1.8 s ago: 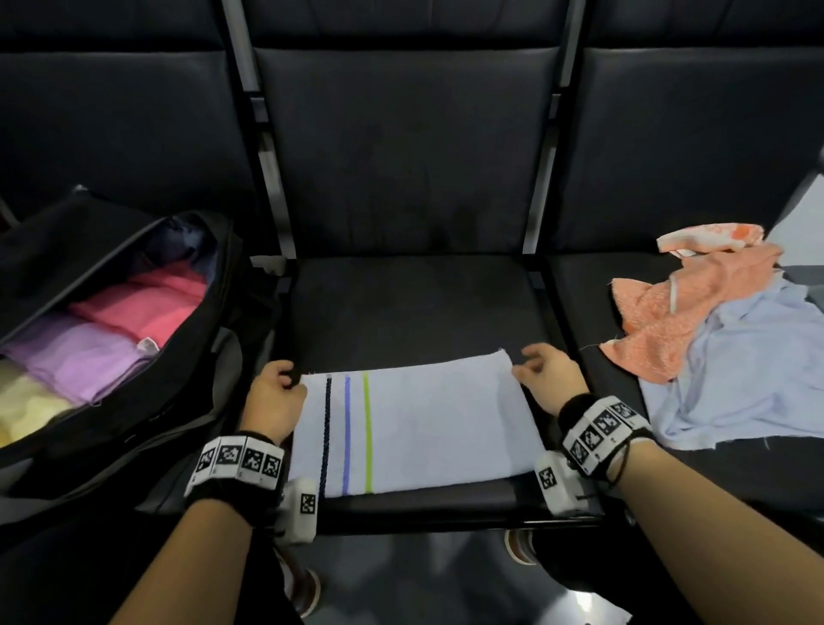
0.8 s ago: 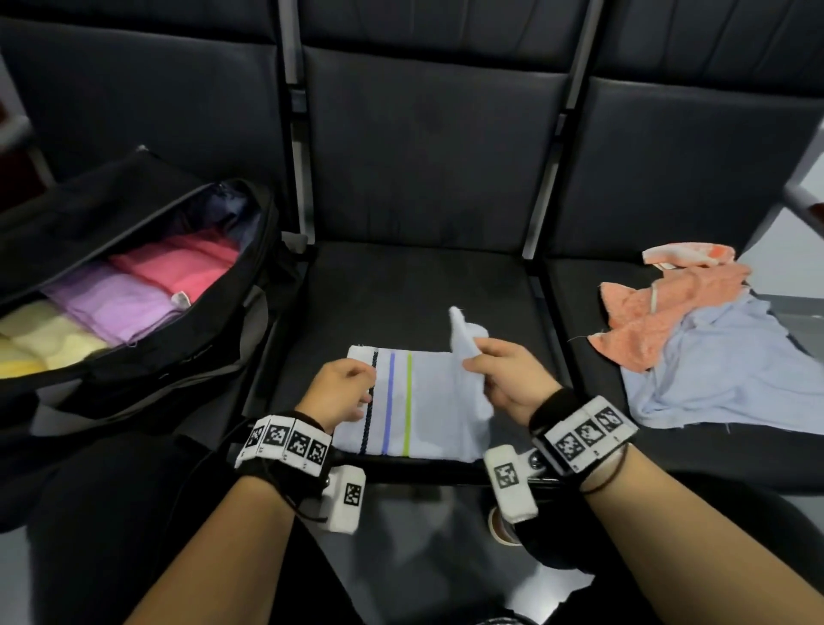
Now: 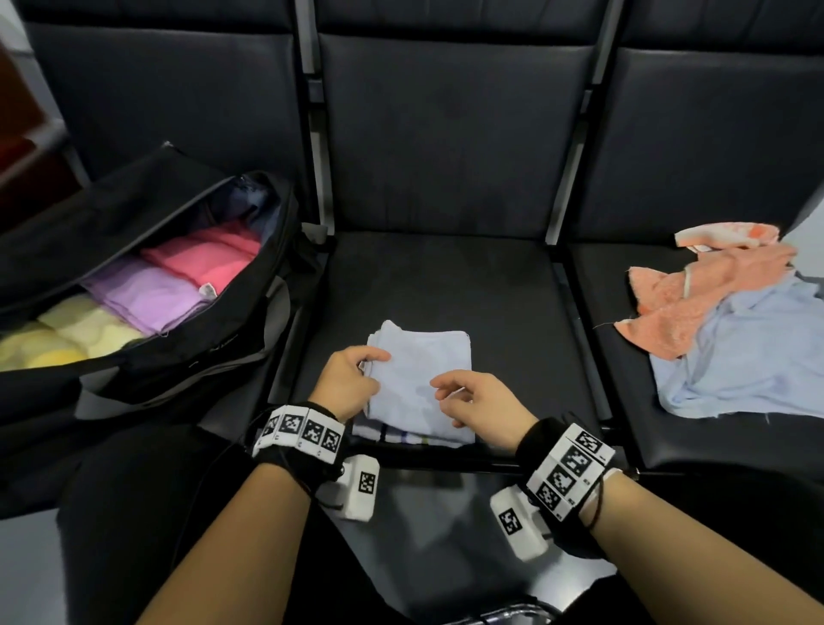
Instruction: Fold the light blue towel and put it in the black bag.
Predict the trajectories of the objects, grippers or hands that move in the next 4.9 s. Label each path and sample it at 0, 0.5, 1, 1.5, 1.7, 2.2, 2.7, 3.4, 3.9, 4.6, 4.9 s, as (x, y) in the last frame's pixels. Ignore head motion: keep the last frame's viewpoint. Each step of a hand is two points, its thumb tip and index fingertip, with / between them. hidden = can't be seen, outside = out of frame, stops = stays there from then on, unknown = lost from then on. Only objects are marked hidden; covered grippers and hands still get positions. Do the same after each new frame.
light blue towel with stripes: (417, 381) (413, 384) (414, 375) (424, 382) (423, 380) (445, 401) (443, 405) (445, 406) (346, 333) (103, 322) (71, 308)
left hand: (369, 392)/(388, 362) (359, 399)/(370, 372) (415, 440)/(405, 399) (393, 406)/(403, 403) (386, 416)/(398, 406) (401, 393)/(399, 392) (400, 386)/(395, 390) (446, 415)/(454, 353) (342, 312)/(343, 294) (74, 308)/(114, 311) (49, 311)/(82, 308)
right hand: (444, 405)/(431, 388) (438, 437)/(424, 419) (448, 422)/(436, 417) (462, 443)/(447, 418) (466, 415)/(457, 409) (484, 386)/(491, 383) (475, 389)/(483, 375) (459, 393)/(467, 372) (361, 330)/(365, 296) (110, 297)/(114, 288) (83, 299)/(69, 276)

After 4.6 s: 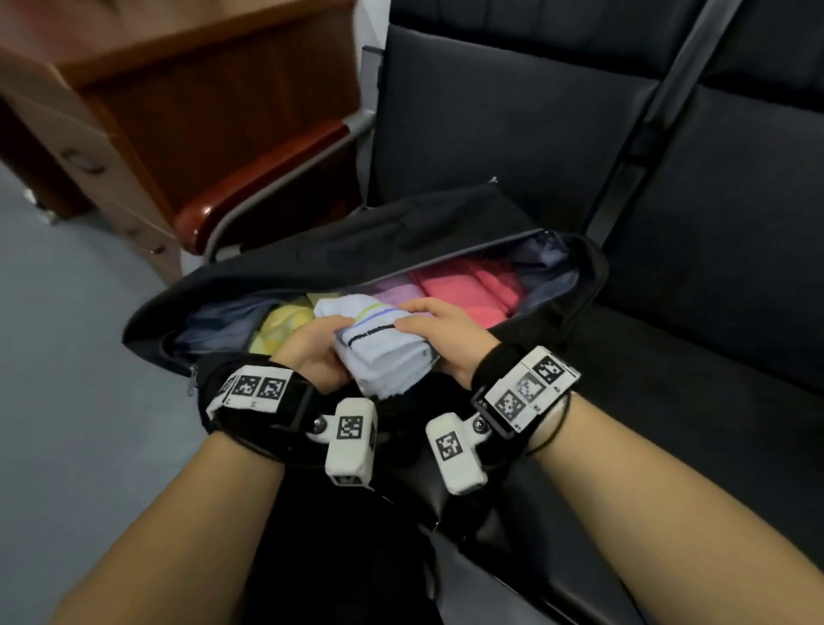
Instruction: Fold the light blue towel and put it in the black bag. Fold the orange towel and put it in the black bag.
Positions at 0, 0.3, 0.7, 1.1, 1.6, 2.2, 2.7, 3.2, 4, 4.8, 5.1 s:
light blue towel with stripes: (377, 344) (348, 310) (348, 332) stops
orange patterned towel: outside outside outside outside outside outside outside outside (754, 594) outside outside
left hand: (360, 320)/(382, 329) (327, 302)/(349, 306) (333, 321)/(323, 316) (534, 378)/(553, 365) outside outside outside outside (659, 441)/(687, 455) outside outside
right hand: (395, 325)/(396, 312) (365, 310)/(360, 281) (378, 365)/(369, 337) (628, 436)/(614, 403) outside outside outside outside outside outside outside

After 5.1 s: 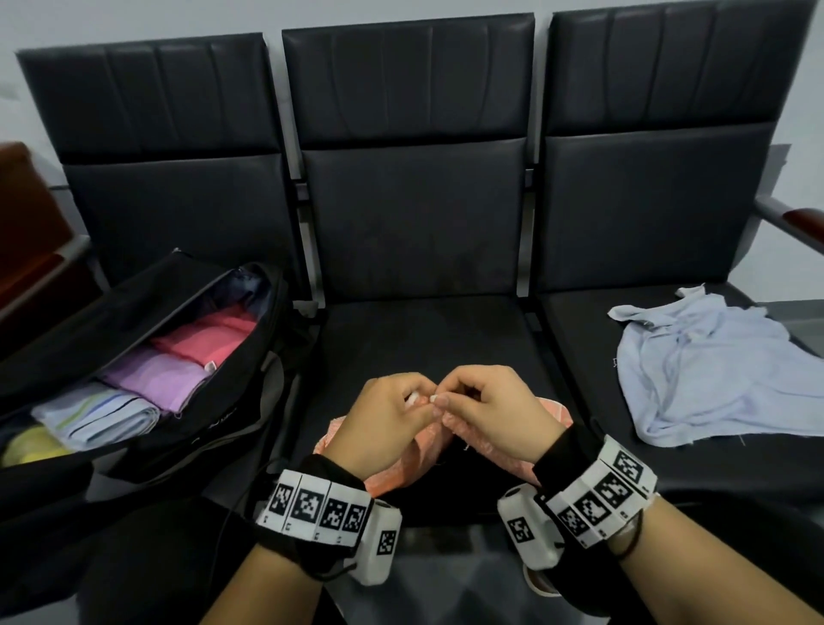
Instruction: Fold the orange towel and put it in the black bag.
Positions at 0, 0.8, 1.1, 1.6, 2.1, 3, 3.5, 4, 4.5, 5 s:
orange patterned towel: (427, 445) (404, 407) (410, 443) (415, 457) (412, 466) (380, 390) (385, 354) (408, 385) (418, 279) (435, 456)
left hand: (447, 404)/(448, 400) (335, 308)/(340, 311) (395, 348)/(409, 336) (425, 380)/(439, 365) (428, 391)/(454, 378) (270, 307)/(290, 284) (201, 275)/(212, 249) (255, 276)/(268, 264) (254, 261)/(263, 247) (308, 442)/(316, 443)
right hand: (434, 397)/(436, 405) (493, 357)/(484, 336) (482, 394)/(449, 376) (427, 397)/(422, 397) (422, 386)/(430, 388) (495, 413)/(491, 406) (533, 279)/(531, 275) (549, 247)/(552, 249) (569, 243)/(565, 238) (541, 412)/(543, 414)

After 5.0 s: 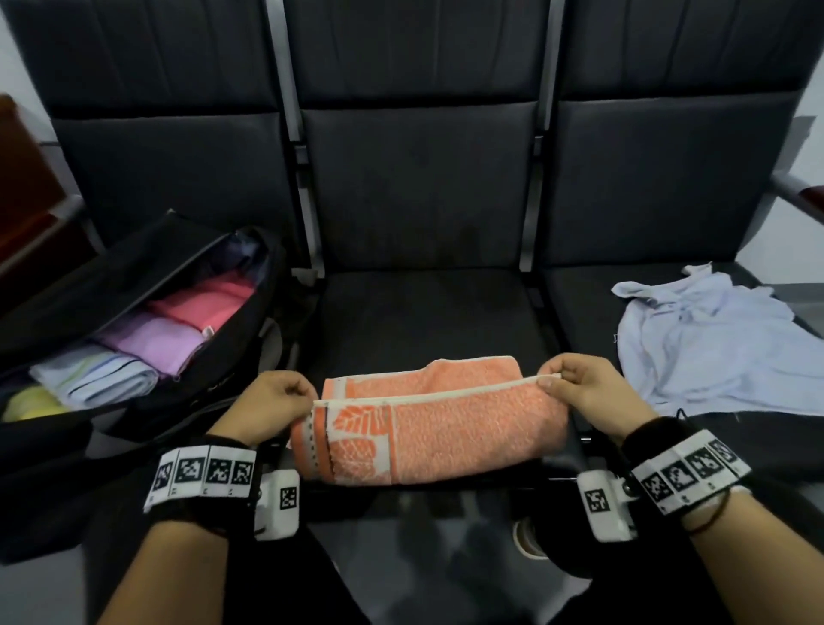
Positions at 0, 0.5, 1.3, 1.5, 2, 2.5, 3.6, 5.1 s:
orange patterned towel: (431, 425) (432, 413) (435, 412) (449, 409) (427, 408) (407, 406) (389, 409) (427, 416)
left hand: (304, 408)/(313, 408) (319, 375)/(331, 371) (351, 423)/(346, 413) (364, 413)/(358, 403) (382, 391)/(387, 384) (382, 421)/(380, 392) (341, 422)/(337, 402) (393, 407)/(389, 414)
right hand: (539, 384)/(540, 386) (523, 351)/(520, 352) (521, 400)/(527, 407) (541, 398)/(547, 404) (466, 363)/(463, 363) (421, 408)/(411, 390) (422, 470)/(390, 435) (461, 400)/(473, 401)

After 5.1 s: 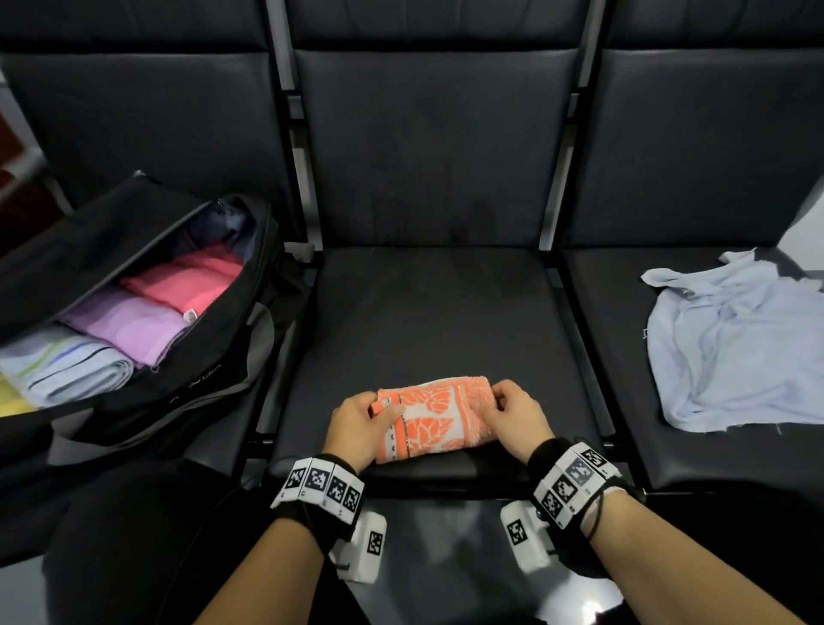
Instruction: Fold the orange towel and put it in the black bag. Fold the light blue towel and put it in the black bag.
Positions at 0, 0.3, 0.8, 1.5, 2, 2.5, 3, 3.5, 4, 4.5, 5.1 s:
orange patterned towel: (435, 417) (432, 424) (438, 431) (380, 380) (131, 342) outside outside outside (8, 400) stops
plain light blue towel: (734, 345) (734, 345) (734, 345) (734, 345) (734, 345) (734, 345) (734, 345) (734, 345) (734, 345) (734, 345) (768, 347)
left hand: (398, 407)/(393, 415) (393, 413)/(384, 408) (398, 426)/(392, 419) (389, 367)/(380, 332) (92, 317)/(104, 306) outside outside outside outside (351, 295)/(359, 277) (636, 341)/(654, 333)
right hand: (474, 401)/(487, 402) (464, 407)/(475, 408) (467, 411)/(490, 404) (371, 314)/(386, 272) (117, 335)/(117, 312) outside outside (6, 436)/outside outside (479, 303)/(472, 272) (710, 375)/(706, 356)

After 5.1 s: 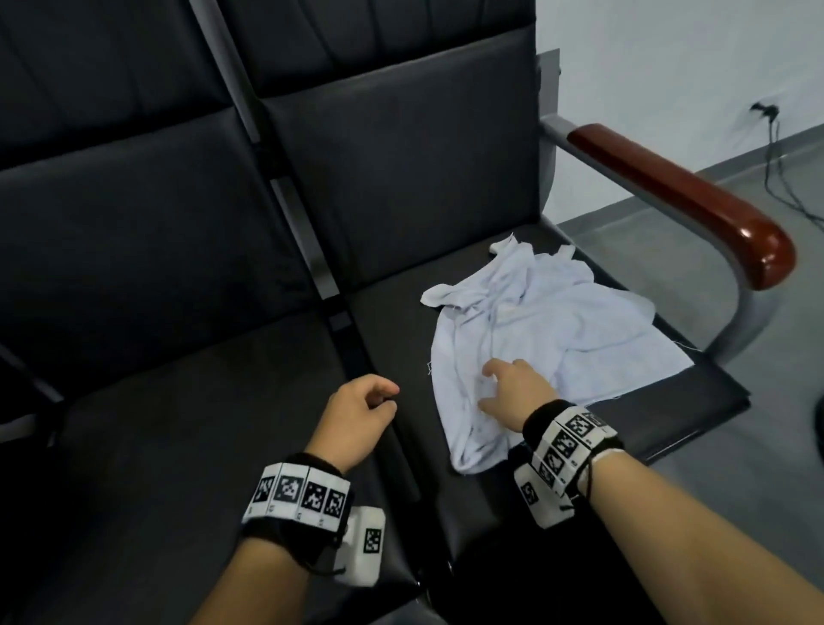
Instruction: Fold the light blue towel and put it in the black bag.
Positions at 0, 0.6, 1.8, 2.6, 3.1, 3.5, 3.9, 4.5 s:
plain light blue towel: (534, 341) (470, 363) outside outside (103, 608) outside outside outside
left hand: (392, 406)/(401, 394) (398, 410)/(386, 365) outside outside outside outside outside outside
right hand: (487, 399)/(484, 374) (362, 373)/(347, 364) (120, 424)/(109, 442) (19, 578)/outside (110, 439)/(51, 446) (125, 557)/(76, 534) (73, 613)/(48, 579) outside

